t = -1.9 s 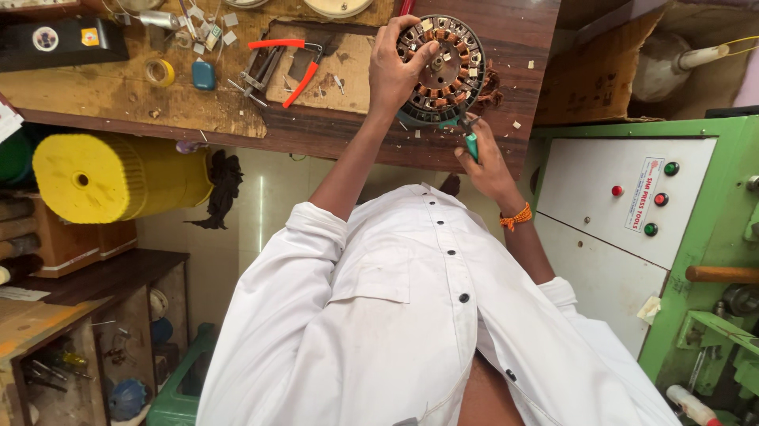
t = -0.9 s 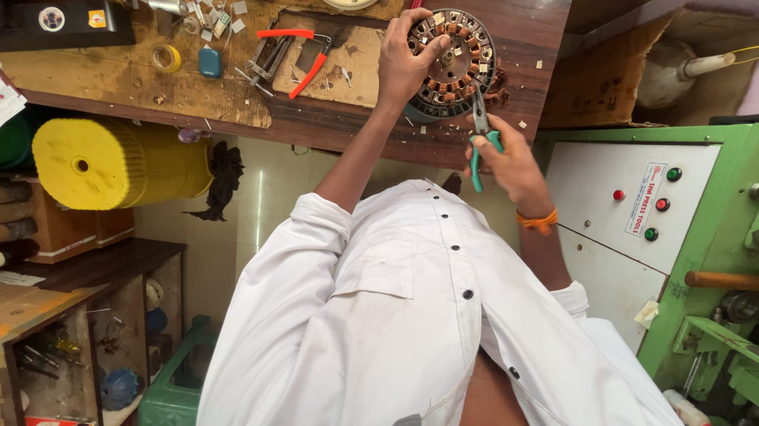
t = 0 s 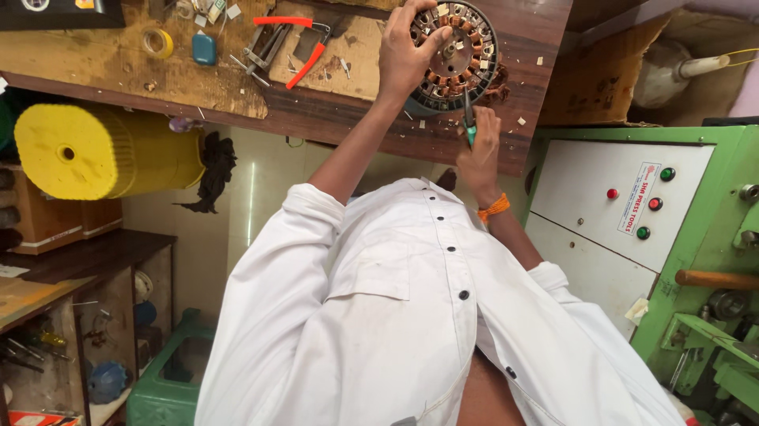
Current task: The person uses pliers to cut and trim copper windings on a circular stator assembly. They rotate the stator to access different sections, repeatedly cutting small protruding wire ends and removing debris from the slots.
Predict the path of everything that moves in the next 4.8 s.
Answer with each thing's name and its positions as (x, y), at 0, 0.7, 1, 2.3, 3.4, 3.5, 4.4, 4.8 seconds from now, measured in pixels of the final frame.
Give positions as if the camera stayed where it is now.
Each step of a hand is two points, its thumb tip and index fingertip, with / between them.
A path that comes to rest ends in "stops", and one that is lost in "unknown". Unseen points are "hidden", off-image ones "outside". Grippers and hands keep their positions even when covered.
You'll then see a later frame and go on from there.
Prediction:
teal-handled needle-nose pliers: (470, 125) (468, 126) (481, 135) (494, 132) (466, 122) (466, 126) (467, 127) (461, 136)
left hand: (449, 30)/(431, 5) (445, 30)/(430, 5) (445, 28)/(429, 4) (424, 29)/(407, 15) (439, 28)/(420, 3) (438, 28)/(419, 5) (444, 24)/outside (446, 25)/(428, 1)
right hand: (466, 139)/(467, 111) (463, 128)/(465, 124) (461, 133)/(461, 126) (498, 138)/(497, 120) (457, 147)/(469, 97) (460, 153)/(468, 101) (464, 138)/(466, 99) (448, 131)/(439, 127)

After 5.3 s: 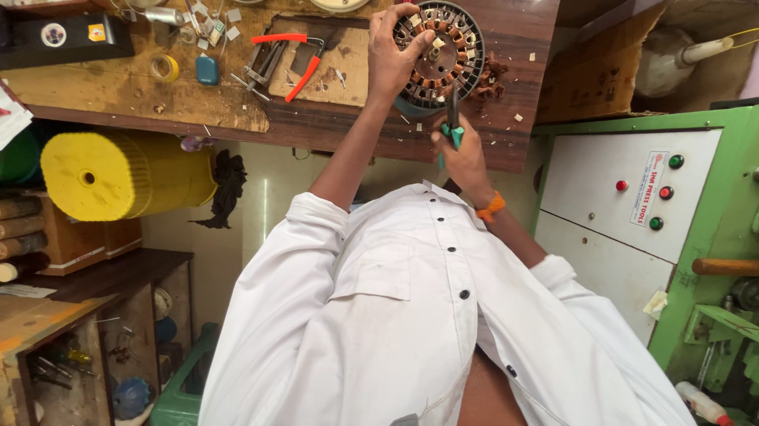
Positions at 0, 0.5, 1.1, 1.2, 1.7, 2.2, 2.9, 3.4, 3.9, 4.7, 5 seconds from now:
round stator with copper windings: (439, 53) (439, 53) (429, 58) (430, 58) (424, 59) (424, 58) (431, 59) (424, 56) (429, 23) (437, 40) (439, 55)
teal-handled needle-nose pliers: (452, 130) (503, 104) (505, 127) (506, 141) (510, 126) stops
left hand: (432, 34)/(416, 12) (435, 31)/(417, 8) (422, 35)/(406, 16) (425, 34)/(407, 17) (418, 33)/(400, 14) (418, 34)/(400, 12) (435, 45)/(412, 1) (427, 101)/(443, 9) (457, 47)/outside (429, 48)/(415, 17) (426, 62)/(426, 36)
right hand: (432, 134)/(439, 126) (517, 95)/(497, 100) (509, 115)/(508, 118) (514, 131)/(510, 136) (511, 107)/(512, 103) (486, 71)/(496, 70) (521, 106)/(514, 105) (526, 116)/(519, 113) (472, 58)/(469, 44) (456, 38)/(451, 2) (457, 49)/(463, 14)

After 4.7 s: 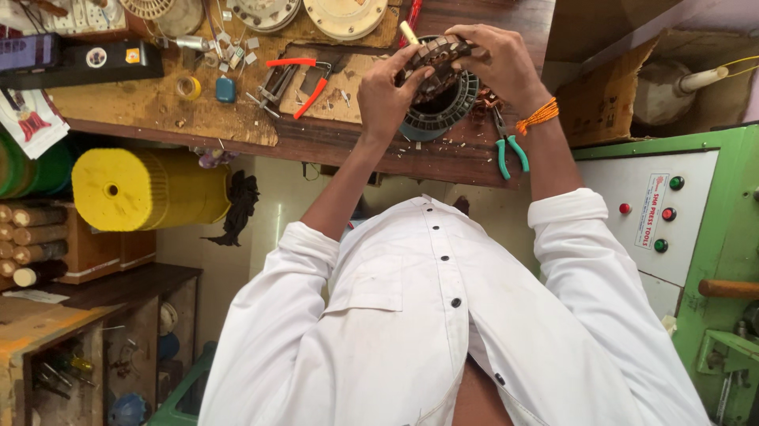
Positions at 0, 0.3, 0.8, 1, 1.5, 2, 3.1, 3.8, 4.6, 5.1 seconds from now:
round stator with copper windings: (435, 64) (435, 75) (451, 108) (451, 108) (451, 108) (451, 109) (438, 85) (438, 85) (441, 93) (438, 95)
red-handled wire cutters: (313, 75) (313, 75) (313, 75) (313, 75) (313, 75) (313, 75) (311, 70) (417, 72) (466, 143) (461, 130)
left hand: (430, 73)/(417, 45) (425, 83)/(424, 59) (431, 153)/(438, 143) (430, 155)/(434, 145) (400, 152)/(399, 146) (425, 148)/(428, 149) (328, 91)/(317, 79) (409, 139)/(412, 119) (415, 56)/(410, 43) (437, 53)/(438, 51)
right hand: (455, 64)/(449, 32) (455, 72)/(459, 41) (511, 110)/(501, 109) (524, 116)/(517, 116) (544, 116)/(537, 119) (449, 102)/(462, 81) (583, 95)/(576, 91) (394, 140)/(396, 104) (493, 166)/(485, 152) (482, 152)/(476, 141)

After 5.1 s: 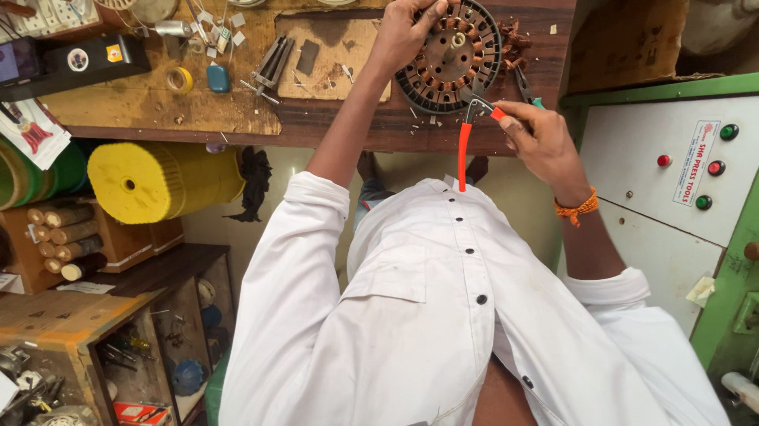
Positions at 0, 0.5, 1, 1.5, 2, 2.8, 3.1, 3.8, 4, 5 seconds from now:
red-handled wire cutters: (480, 122) (480, 118) (465, 122) (464, 117) (457, 121) (459, 118) (462, 119) (460, 118) (462, 115) (488, 114)
right hand: (503, 119)/(495, 105) (502, 124)/(496, 105) (487, 120)/(474, 104) (480, 135)/(460, 112) (471, 123)/(429, 140) (472, 118)/(440, 144) (471, 121)/(443, 145) (460, 131)/(438, 140) (453, 132)/(457, 119) (507, 111)/(490, 93)

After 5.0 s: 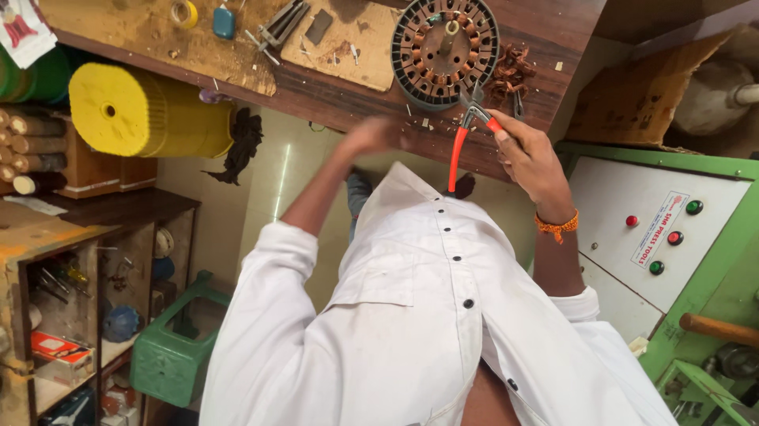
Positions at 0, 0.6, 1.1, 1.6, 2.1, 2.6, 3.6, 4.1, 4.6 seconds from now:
round stator with copper windings: (446, 49) (452, 47) (457, 58) (447, 46) (447, 46) (447, 46) (461, 50) (472, 59) (482, 67)
left hand: (400, 151)/(412, 138) (455, 8)/outside outside unknown
right hand: (498, 133)/(486, 112) (510, 122)/(494, 108) (507, 125)/(505, 104) (505, 130)/(488, 108) (492, 129)/(477, 116) (488, 114)/(447, 138) (474, 127)/(453, 115) (469, 133)/(446, 150) (460, 156)/(450, 156)

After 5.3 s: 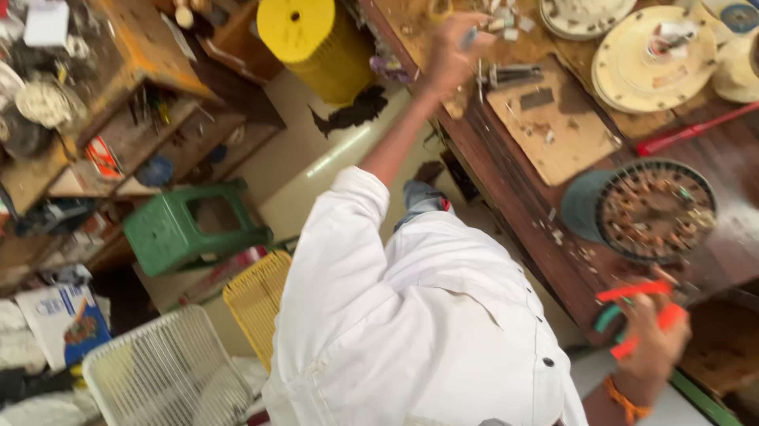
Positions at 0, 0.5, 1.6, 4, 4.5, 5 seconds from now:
round stator with copper windings: (655, 212) hidden hidden (603, 204) (596, 199) (599, 190)
red-handled wire cutters: (650, 305) (555, 325) (553, 332) (566, 263) (562, 256) (555, 247)
left hand: (497, 30)/(495, 10) outside (439, 2)/outside (648, 175)/(641, 173) (640, 167)/(634, 169) (641, 143)/(633, 142)
right hand: (642, 299)/(651, 286) (562, 321)/(576, 315) (555, 329)/(563, 325) (574, 279)/(595, 259) (571, 265)/(593, 248) (569, 261)/(581, 238)

